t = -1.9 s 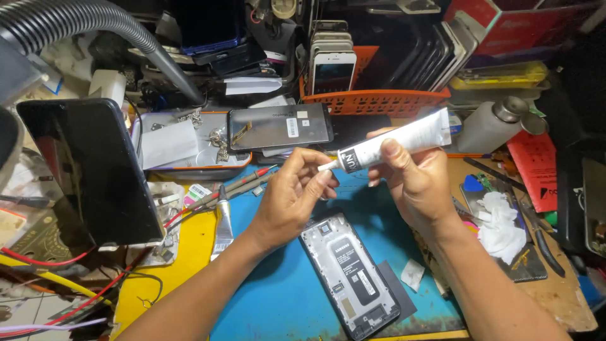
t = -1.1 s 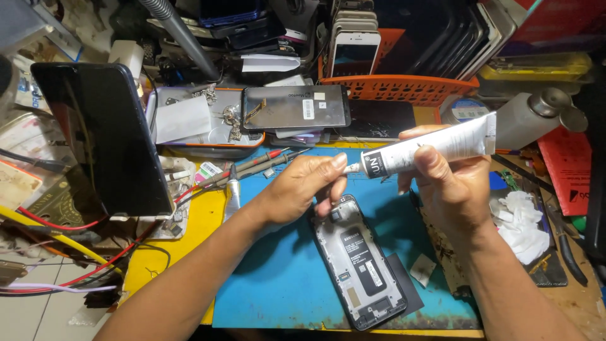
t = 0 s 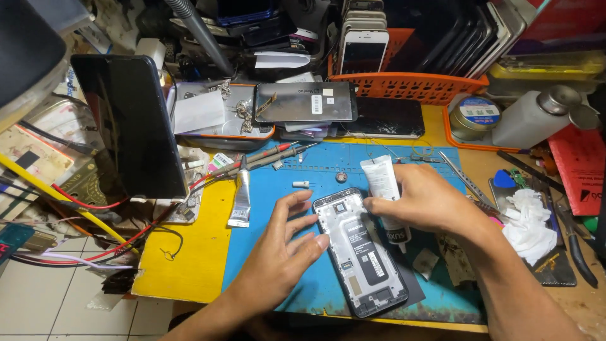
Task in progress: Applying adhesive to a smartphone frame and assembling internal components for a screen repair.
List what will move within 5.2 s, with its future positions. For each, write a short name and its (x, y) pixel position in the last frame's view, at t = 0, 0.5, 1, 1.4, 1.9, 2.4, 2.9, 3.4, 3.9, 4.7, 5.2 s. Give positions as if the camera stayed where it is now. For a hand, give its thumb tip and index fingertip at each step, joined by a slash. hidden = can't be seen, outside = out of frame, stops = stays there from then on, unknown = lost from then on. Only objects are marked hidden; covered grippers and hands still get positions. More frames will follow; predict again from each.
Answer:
white adhesive tube: (388, 201) (394, 182) (399, 167) (453, 125) (423, 150) (404, 150) (407, 147) (408, 146) (414, 142) stops
Samsung phone frame: (360, 252) (358, 240) (372, 228) (367, 209) (360, 232) (355, 230) (347, 223) (345, 221) (346, 221) (340, 208) (334, 202)
left hand: (327, 238)/(312, 195) (314, 179)/(330, 170) (329, 165)/(367, 160) (334, 129)/(380, 141) (330, 127)/(384, 160) (329, 128)/(380, 164) (325, 123)/(375, 165) (318, 122)/(367, 175) (326, 141)/(368, 161) (316, 122)/(361, 156) (306, 118)/(356, 152)
right hand: (369, 204)/(381, 202) (371, 176)/(370, 188) (384, 151)/(385, 166) (435, 129)/(439, 112) (398, 158)/(411, 132) (386, 158)/(396, 133) (387, 154)/(398, 131) (391, 151)/(400, 130) (395, 145)/(406, 127) (396, 142)/(408, 125) (395, 144)/(410, 124)

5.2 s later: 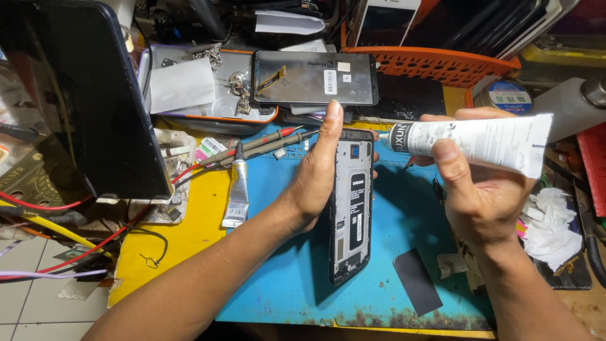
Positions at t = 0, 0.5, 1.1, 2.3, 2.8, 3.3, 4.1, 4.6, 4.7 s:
white adhesive tube: (469, 142) (455, 146) (458, 144) (460, 152) (452, 153) (452, 154) (446, 160) (445, 164) (445, 165)
Samsung phone frame: (352, 207) (351, 203) (350, 204) (347, 198) (346, 198) (346, 196) (344, 191) (341, 187) (340, 187)
left hand: (329, 105)/(381, 147) (324, 102)/(382, 141) (327, 103)/(382, 151) (318, 98)/(375, 132) (318, 97)/(379, 136) (316, 94)/(376, 140) (307, 93)/(369, 123) (303, 88)/(365, 118) (300, 88)/(364, 118)
right hand: (440, 143)/(458, 118) (428, 147)/(445, 124) (428, 145)/(449, 122) (431, 150)/(450, 126) (422, 154)/(445, 127) (422, 156)/(445, 130) (417, 162)/(437, 136) (416, 167)/(440, 142) (415, 169)/(436, 143)

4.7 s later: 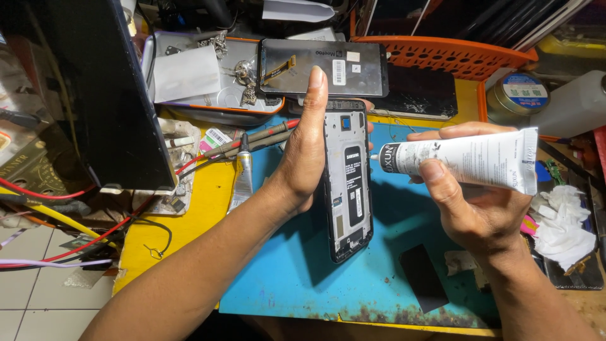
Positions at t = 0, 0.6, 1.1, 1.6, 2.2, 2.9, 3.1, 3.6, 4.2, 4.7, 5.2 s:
white adhesive tube: (458, 159) (453, 167) (451, 172) (448, 178) (446, 188) (442, 199) (441, 200) (441, 209) (439, 209) (438, 207) (425, 219)
Samsung phone frame: (348, 180) (341, 169) (337, 165) (333, 161) (327, 154) (323, 151) (323, 151) (324, 152) (324, 153) (325, 153) (330, 157)
left hand: (309, 76)/(374, 110) (294, 64)/(364, 97) (287, 62)/(359, 92) (277, 60)/(355, 87) (265, 50)/(349, 76) (258, 49)/(345, 72) (258, 48)/(346, 73) (261, 51)/(347, 75) (261, 52)/(346, 74) (261, 52)/(349, 76) (272, 62)/(354, 81)
right hand: (427, 163)/(450, 136) (426, 176)/(448, 139) (420, 181)/(450, 144) (424, 186)/(516, 188) (417, 196)/(495, 175) (413, 207)/(477, 187) (413, 208)/(488, 182) (410, 225)/(408, 192) (410, 216)/(474, 191) (412, 215)/(497, 191) (407, 230)/(470, 196)

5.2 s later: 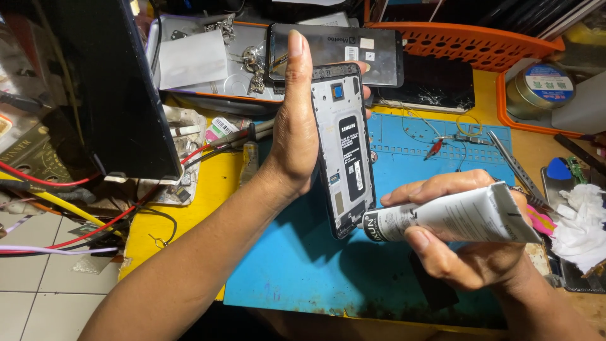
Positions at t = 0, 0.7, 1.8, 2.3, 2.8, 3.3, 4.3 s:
white adhesive tube: (443, 218) (435, 228) (439, 216) (490, 172) (474, 158) (470, 161) (456, 170)
Samsung phone frame: (343, 151) (346, 156) (355, 165) (364, 176) (369, 178) (369, 179) (359, 173)
left hand: (285, 47)/(369, 70) (298, 54)/(371, 79) (311, 64)/(383, 91) (327, 70)/(397, 102) (340, 75)/(404, 106) (342, 74)/(405, 105) (323, 65)/(390, 96)
right hand: (421, 228)/(496, 195) (409, 249)/(406, 210) (417, 235)/(419, 190) (473, 190)/(498, 143) (464, 180)/(491, 130) (460, 183)/(485, 132) (448, 186)/(457, 141)

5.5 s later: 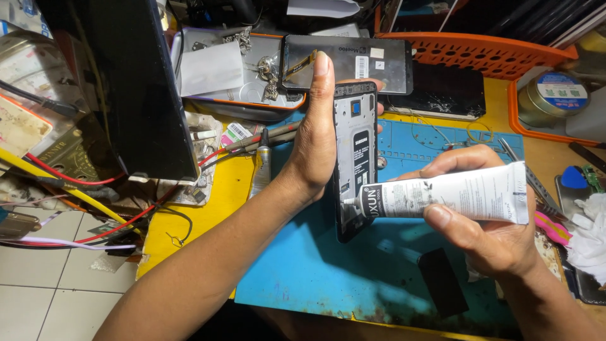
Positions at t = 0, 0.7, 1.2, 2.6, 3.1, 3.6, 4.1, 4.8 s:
white adhesive tube: (443, 196) (430, 212) (428, 213) (439, 197) (444, 187) (452, 182) (467, 174) (498, 158)
left hand: (314, 62)/(383, 88) (314, 64)/(386, 87) (315, 62)/(387, 87) (316, 62)/(387, 88) (317, 61)/(389, 87) (323, 65)/(394, 88) (324, 68)/(395, 89) (330, 73)/(404, 88)
right hand: (433, 210)/(435, 173) (419, 232)/(411, 196) (416, 234)/(405, 207) (424, 215)/(424, 204) (427, 203)/(430, 192) (434, 196)/(436, 179) (444, 183)/(451, 159) (476, 163)/(504, 132)

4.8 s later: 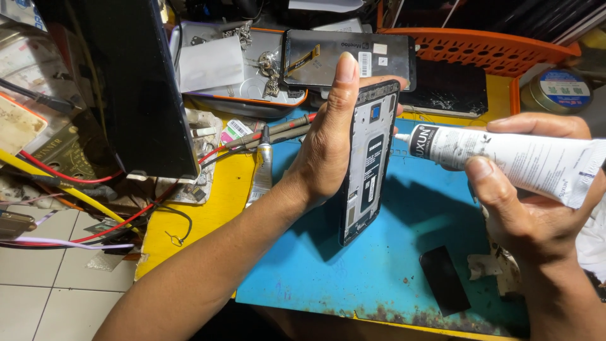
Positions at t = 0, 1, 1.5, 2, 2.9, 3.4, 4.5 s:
white adhesive tube: (504, 156) (526, 148) (525, 171) (515, 166) (429, 208) (434, 207) (573, 163)
Samsung phone frame: (368, 162) (376, 165) (377, 164) (377, 164) (352, 149) (352, 149) (374, 225)
left hand: (337, 69)/(409, 85) (353, 77)/(423, 95) (355, 83)/(426, 95) (357, 83)/(426, 94) (289, 40)/(387, 57) (288, 43)/(383, 59) (409, 132)/(388, 164)
right hand: (481, 161)/(510, 130) (497, 159)/(547, 116) (498, 201)/(547, 145) (482, 187)/(524, 132) (395, 207)/(410, 209) (405, 209)/(408, 203) (599, 138)/(572, 135)

